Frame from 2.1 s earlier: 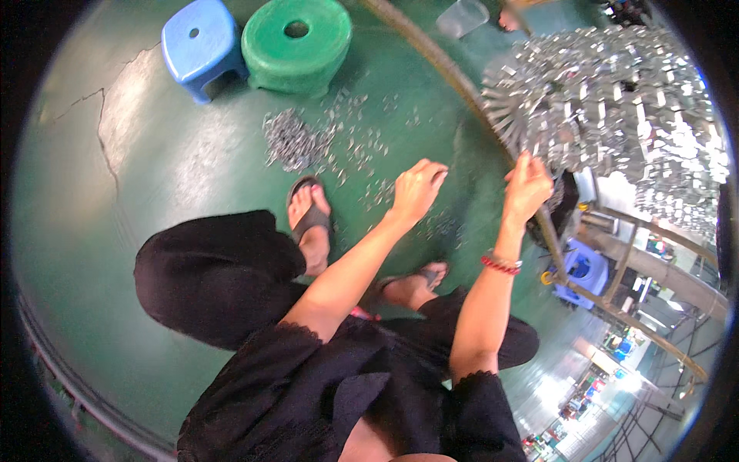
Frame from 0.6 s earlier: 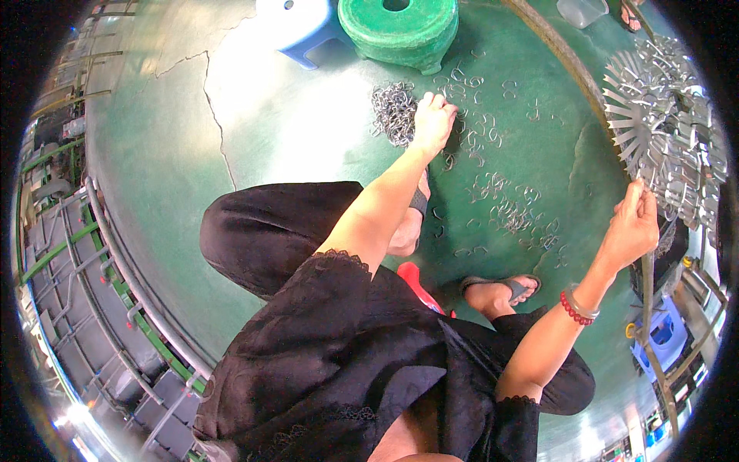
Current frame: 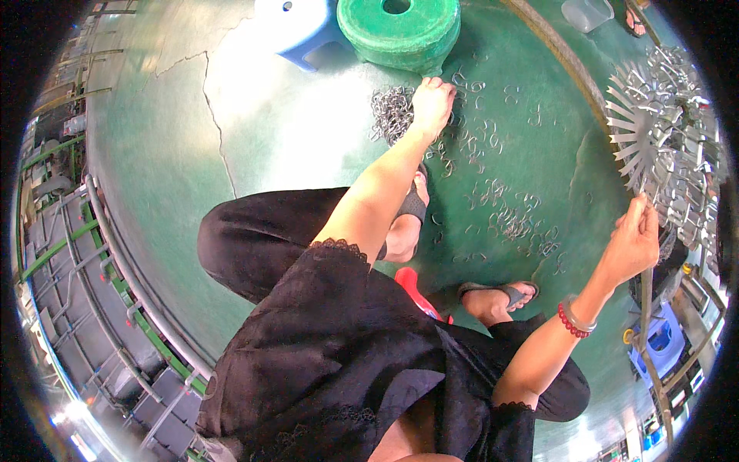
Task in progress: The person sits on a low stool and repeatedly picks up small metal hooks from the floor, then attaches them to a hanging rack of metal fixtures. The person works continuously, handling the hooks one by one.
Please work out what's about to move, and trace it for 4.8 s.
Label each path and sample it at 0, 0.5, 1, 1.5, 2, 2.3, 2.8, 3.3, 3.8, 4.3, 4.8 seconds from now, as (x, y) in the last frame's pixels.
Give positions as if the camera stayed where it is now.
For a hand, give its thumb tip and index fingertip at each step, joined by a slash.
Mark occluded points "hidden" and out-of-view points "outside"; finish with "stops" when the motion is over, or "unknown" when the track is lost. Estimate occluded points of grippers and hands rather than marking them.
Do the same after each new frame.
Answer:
chain of metal buckles: (649, 187) (650, 188) (648, 186) (638, 198) (690, 223) (691, 229) (666, 228) (660, 211) (656, 208) (653, 201) (651, 204)
small metal hook: hidden (447, 92) (525, 137) (599, 183) (616, 190) (602, 185) (588, 193) hidden hidden hidden hidden
left hand: (452, 96)/(451, 91) (449, 96)/(448, 93) (522, 141)/(522, 138) (589, 186)/(590, 182) (606, 194)/(606, 186) (593, 188)/(592, 181) (570, 182)/(572, 176) (431, 112)/(418, 85) (429, 119)/(417, 94) (428, 104)/(415, 89) (435, 138)/(432, 133)
right hand: (641, 194)/(633, 198) (639, 197)/(633, 199) (638, 195)/(629, 200) (631, 210)/(621, 213) (624, 219)/(613, 222) (627, 226)/(616, 228) (630, 228)/(619, 228) (632, 218)/(622, 214) (633, 214)/(625, 212) (635, 211)/(625, 211) (634, 211)/(627, 206)

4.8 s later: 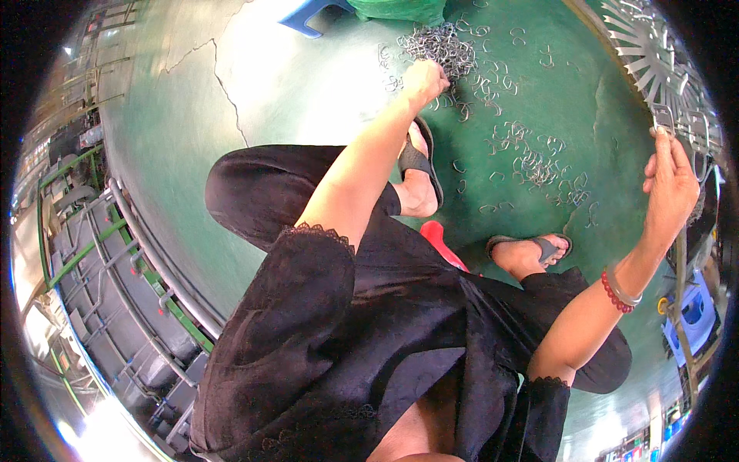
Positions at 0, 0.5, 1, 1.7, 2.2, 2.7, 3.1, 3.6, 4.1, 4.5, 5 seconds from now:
small metal hook: hidden hidden hidden (446, 53) (636, 106) (643, 127) (641, 144) (646, 147) (649, 102) (656, 103) (654, 106)
left hand: (447, 86)/(445, 82) (440, 92)/(440, 88) (447, 94)/(439, 87) (432, 67)/(433, 65) (627, 114)/(629, 108) (639, 130)/(639, 125) (639, 144)/(639, 145) (640, 153)/(641, 152) (643, 78)/(644, 88) (651, 89)/(649, 93) (649, 93)/(650, 98)
right hand: (660, 131)/(652, 128) (657, 126)/(650, 123) (655, 122)/(647, 124) (656, 126)/(650, 133) (653, 137)/(642, 144) (652, 151)/(641, 156) (651, 160)/(640, 164) (654, 162)/(653, 161) (661, 119)/(665, 112) (665, 118)/(666, 120) (663, 117)/(666, 125)

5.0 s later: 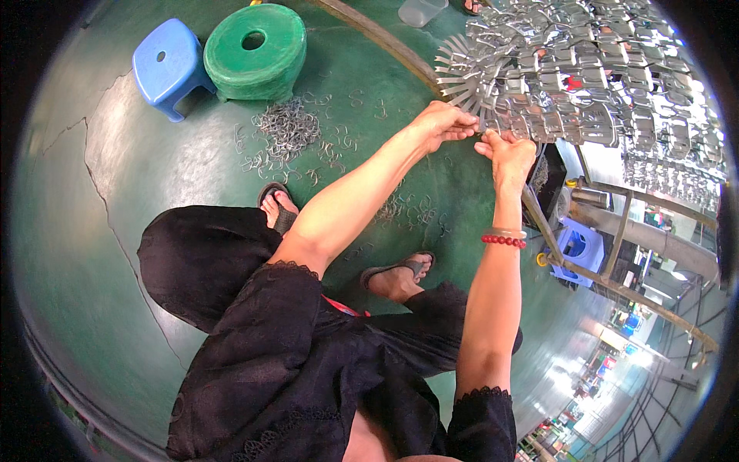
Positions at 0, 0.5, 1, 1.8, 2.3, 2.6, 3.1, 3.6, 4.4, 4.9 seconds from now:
chain of metal buckles: (550, 124) (551, 125) (542, 127) (570, 130) (597, 124) (596, 121) (596, 125) (549, 137) (529, 117) (537, 108)
spoked rack of metal buckles: (575, 69) (575, 69) (575, 69) (575, 69) (575, 69) (575, 69) (575, 69) (569, 76) (583, 62) (602, 51)
left hand: (475, 119)/(476, 122) (475, 124)/(475, 125) (472, 126)/(469, 110) (466, 124)/(462, 105) (463, 125)/(459, 108) (465, 125)/(459, 107) (467, 127)/(460, 106) (470, 128)/(461, 107) (462, 127)/(454, 107) (453, 119)/(453, 106)
right hand: (489, 133)/(492, 137) (491, 133)/(491, 135) (493, 139)/(491, 137) (543, 145)/(542, 141) (588, 135)/(581, 136) (586, 132)/(581, 134) (583, 143)/(581, 139) (519, 157)/(518, 148) (483, 135)/(483, 141) (481, 131)/(476, 136)

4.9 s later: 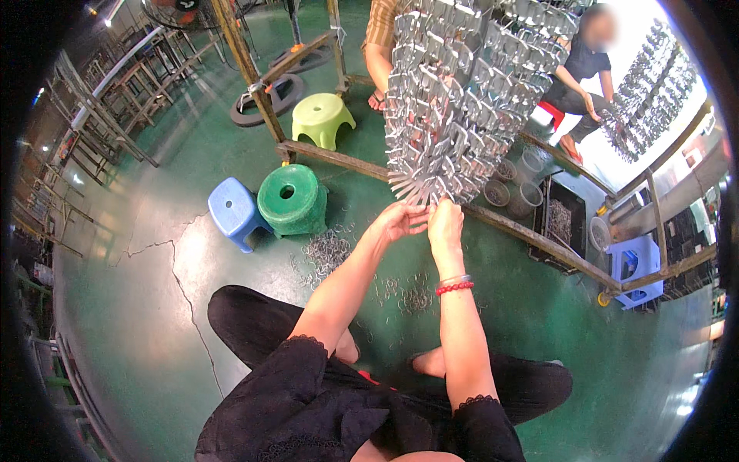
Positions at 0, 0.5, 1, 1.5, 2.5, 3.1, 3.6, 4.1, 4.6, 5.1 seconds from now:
chain of metal buckles: (468, 162) (472, 156) (475, 151) (443, 144) (495, 65) (490, 67) (459, 168) (433, 238) (479, 239) (472, 256)
spoked rack of metal buckles: (473, 81) (490, 59) (496, 32) (502, 8) stops
left hand: (423, 207)/(424, 198) (427, 209)/(429, 198) (428, 204)/(428, 198) (430, 151)/(414, 149) (487, 29)/(488, 19) (499, 28)/(499, 17) unknown
right hand: (435, 204)/(437, 210) (436, 208)/(438, 211) (439, 216)/(445, 219) (430, 222)/(438, 224) (545, 36)/(523, 46) (524, 1)/(521, 10) unknown

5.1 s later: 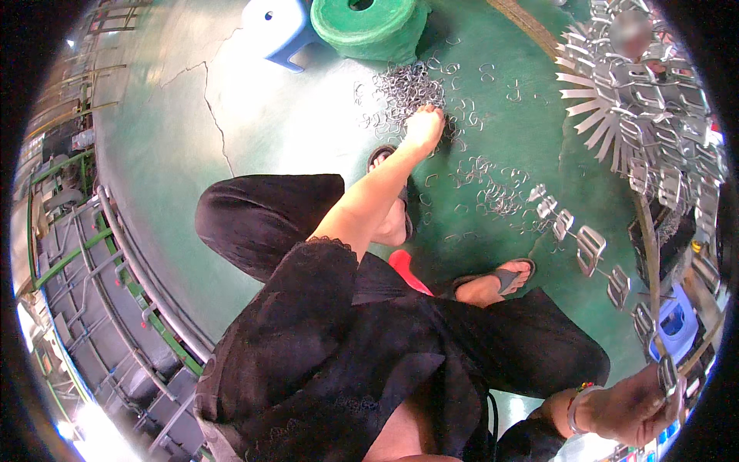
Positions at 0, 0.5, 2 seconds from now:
chain of metal buckles: (600, 263) (622, 338) hidden
small metal hook: (439, 110) (573, 97) hidden
left hand: (441, 122)/(436, 118) (549, 106)/(555, 95) unknown
right hand: (668, 396)/(677, 381) (661, 372)/(673, 366) unknown

